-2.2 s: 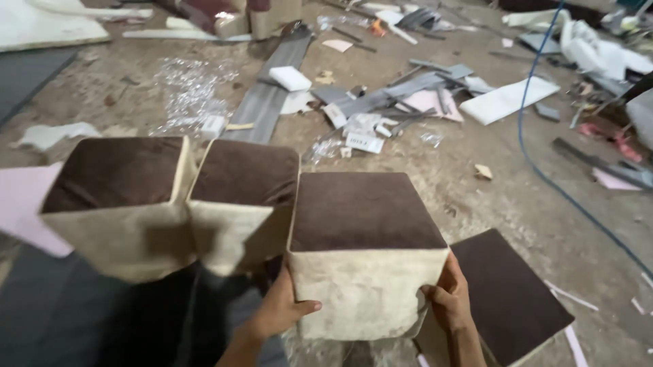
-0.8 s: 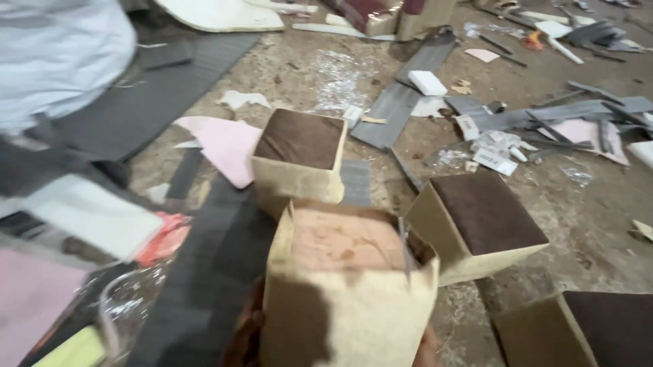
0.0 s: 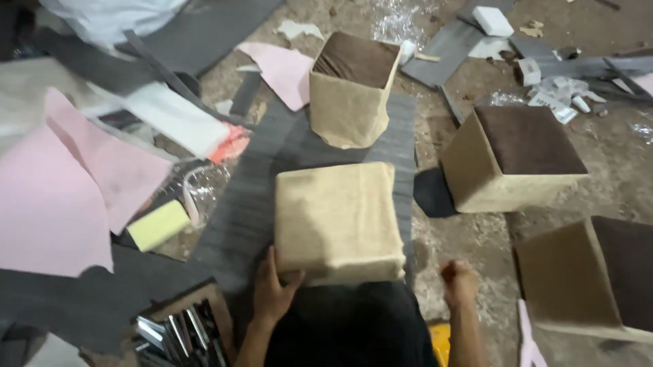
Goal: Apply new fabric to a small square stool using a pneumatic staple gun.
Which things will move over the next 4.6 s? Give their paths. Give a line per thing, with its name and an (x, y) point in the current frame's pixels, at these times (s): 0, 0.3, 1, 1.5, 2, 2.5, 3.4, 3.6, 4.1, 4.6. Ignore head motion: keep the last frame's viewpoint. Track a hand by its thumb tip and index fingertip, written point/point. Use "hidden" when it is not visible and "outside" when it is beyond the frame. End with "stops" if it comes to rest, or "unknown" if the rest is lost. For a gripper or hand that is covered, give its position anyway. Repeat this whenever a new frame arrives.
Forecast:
beige cube stool with brown top: (339, 224) (327, 231) (313, 226) (306, 175) (305, 201) (308, 199) (297, 221) (318, 211) (300, 199) (302, 194)
yellow pneumatic staple gun: (440, 344) (440, 344) (440, 344) (440, 344) outside (433, 309) (434, 306) (425, 293) stops
left hand: (303, 275)/(275, 246) (289, 256)/(273, 237) (260, 243)/(246, 243) (346, 240)/(311, 206) (320, 225)/(347, 195) (328, 217)/(341, 187) (281, 155)/(259, 149) (291, 165)/(277, 168) (246, 221)/(234, 213) (247, 216)/(238, 216)
right hand: (441, 261)/(432, 262) (403, 261)/(390, 261) (375, 250)/(356, 245) (339, 224)/(347, 225) (413, 319)/(430, 317) (426, 317)/(421, 312) (392, 296)/(397, 295) (363, 212)/(360, 210) (338, 232)/(337, 237) (362, 237)/(347, 237)

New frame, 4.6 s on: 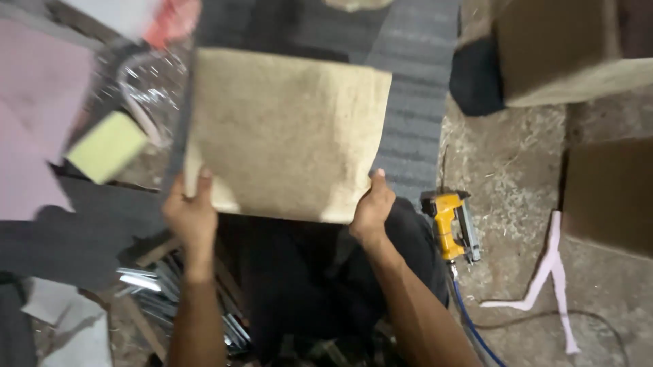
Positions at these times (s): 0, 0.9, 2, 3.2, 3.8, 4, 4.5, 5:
beige cube stool with brown top: (288, 138) (264, 153) (267, 148) (279, 150) (288, 145) (284, 138) (263, 143) (245, 145)
yellow pneumatic staple gun: (450, 225) (450, 225) (391, 217) (441, 204) (441, 204) (441, 204) (441, 204) (426, 187)
left hand: (210, 172)/(198, 168) (342, 193)/(325, 126) (332, 137)/(339, 102) (209, 190)/(195, 164) (215, 181)/(201, 175) (256, 182)/(196, 176) (328, 164)/(330, 119) (298, 140)/(312, 102)
right hand: (380, 175)/(359, 175) (340, 161)/(325, 171) (388, 218)/(376, 215) (342, 181)/(348, 176) (381, 176)/(363, 174) (357, 168)/(356, 176) (349, 171)/(348, 179) (411, 204)/(431, 187)

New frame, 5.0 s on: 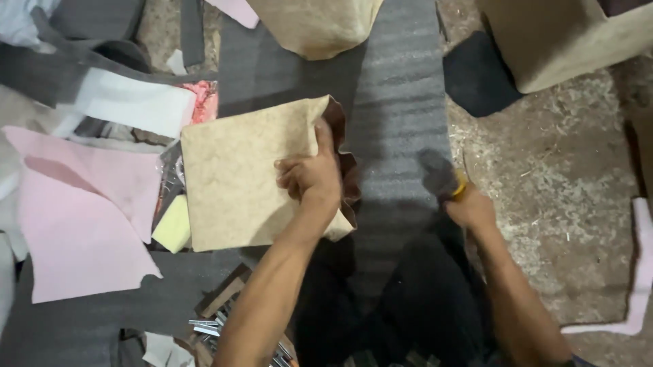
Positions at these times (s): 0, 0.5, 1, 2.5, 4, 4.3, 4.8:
beige cube stool with brown top: (263, 175) (267, 173) (277, 188) (259, 141) (251, 163) (258, 170) (277, 169)
yellow pneumatic staple gun: (451, 183) (381, 219) (466, 185) (432, 201) (354, 221) (410, 161) (430, 194)
left hand: (311, 161)/(317, 122) (321, 159)/(320, 121) (212, 129)/(176, 130) (331, 218)/(278, 158) (302, 163)/(289, 122) (320, 220)/(301, 175) (262, 176)/(226, 149)
right hand: (450, 201)/(471, 179) (381, 214)/(379, 216) (423, 188)/(438, 179) (342, 165)/(334, 171) (354, 211)/(348, 214) (400, 176)/(405, 178) (355, 141)/(344, 153)

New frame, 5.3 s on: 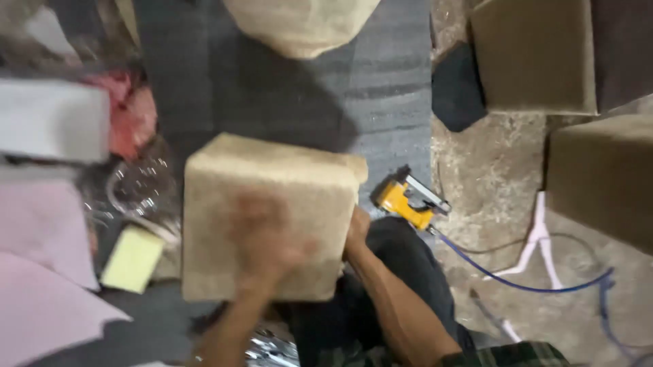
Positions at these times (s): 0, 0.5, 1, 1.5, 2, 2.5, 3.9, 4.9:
beige cube stool with brown top: (270, 219) (261, 274) (275, 244) (266, 234) (281, 249) (279, 269) (256, 232) (264, 243)
yellow pneumatic staple gun: (410, 202) (410, 202) (413, 259) (358, 313) (378, 312) (381, 301) (406, 212) (411, 216)
left hand: (305, 237)/(262, 197) (333, 238)/(335, 210) (331, 235)/(344, 206) (333, 232)/(339, 203) (351, 250)/(353, 208) (339, 264)/(340, 256) (345, 301)/(281, 308) (335, 265)/(294, 312)
right hand: (336, 216)/(335, 225) (342, 233)/(341, 233) (405, 260)/(416, 242) (352, 304)/(337, 306) (369, 301)/(355, 300) (373, 294)/(352, 289) (341, 227)/(330, 243) (382, 220)/(397, 196)

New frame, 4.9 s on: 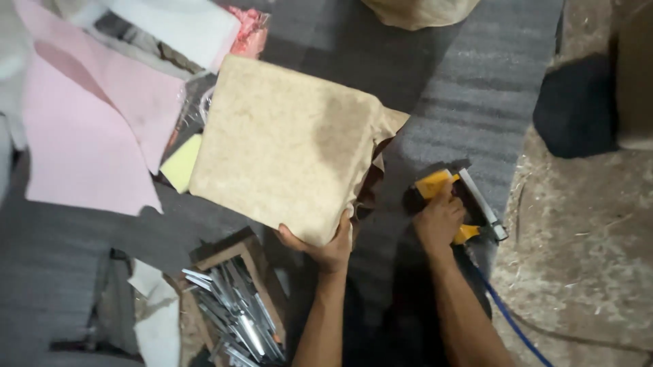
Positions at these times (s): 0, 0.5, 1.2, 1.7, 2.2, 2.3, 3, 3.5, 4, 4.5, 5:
beige cube stool with brown top: (291, 151) (294, 156) (291, 155) (283, 142) (284, 134) (276, 134) (272, 150) (289, 118) (288, 137) (293, 127) (294, 117)
yellow pneumatic staple gun: (456, 202) (397, 247) (471, 206) (437, 205) (437, 205) (437, 205) (437, 205) (438, 206) (380, 176) (441, 187) (441, 187)
left hand: (351, 212)/(288, 224) (345, 223)/(295, 229) (224, 181)/(194, 176) (201, 106)/(198, 106) (229, 125)/(193, 101) (237, 111)/(200, 90) (351, 175)/(328, 118) (353, 154)/(325, 97) (327, 140)/(324, 99) (332, 217)/(288, 189) (338, 194)/(277, 194)
right hand: (425, 205)/(452, 182) (395, 251)/(393, 224) (433, 210)/(445, 188) (333, 189)/(369, 163) (365, 147)/(363, 169) (373, 125)/(363, 129) (353, 178)/(348, 181) (417, 208)/(433, 179) (376, 194)/(379, 173) (356, 166)/(343, 168) (357, 183)/(350, 183)

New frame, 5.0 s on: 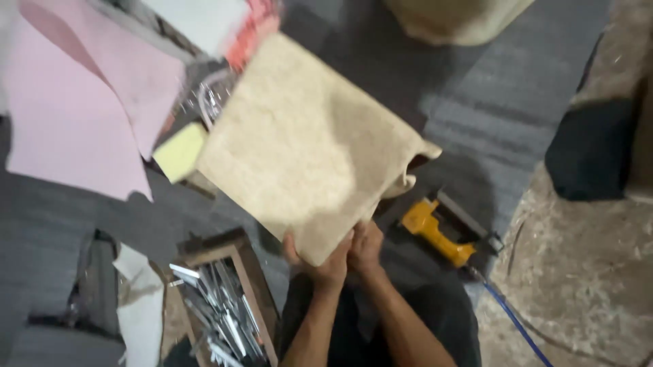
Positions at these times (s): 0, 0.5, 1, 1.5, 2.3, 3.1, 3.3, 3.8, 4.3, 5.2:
beige cube stool with brown top: (311, 151) (306, 156) (304, 154) (302, 155) (307, 140) (295, 154) (297, 153) (299, 163) (293, 155) (287, 163)
yellow pneumatic staple gun: (447, 230) (434, 230) (384, 246) (376, 261) (467, 239) (442, 246) (421, 214) (424, 207) (403, 218) (444, 235)
left hand: (351, 231)/(290, 228) (346, 226)/(288, 231) (341, 226)/(284, 232) (337, 231)/(285, 236) (386, 172)/(342, 121) (367, 167)/(328, 113) (364, 171)/(332, 116) (355, 154)/(359, 93) (352, 127)/(350, 95) (207, 119)/(195, 109)
right hand: (369, 219)/(360, 217) (425, 239)/(444, 210) (390, 263)/(387, 237) (379, 273)/(374, 249) (370, 180)/(369, 176) (415, 237)/(429, 214) (406, 239)/(425, 207) (389, 215)/(393, 197) (382, 227)/(386, 209) (374, 200)/(371, 192)

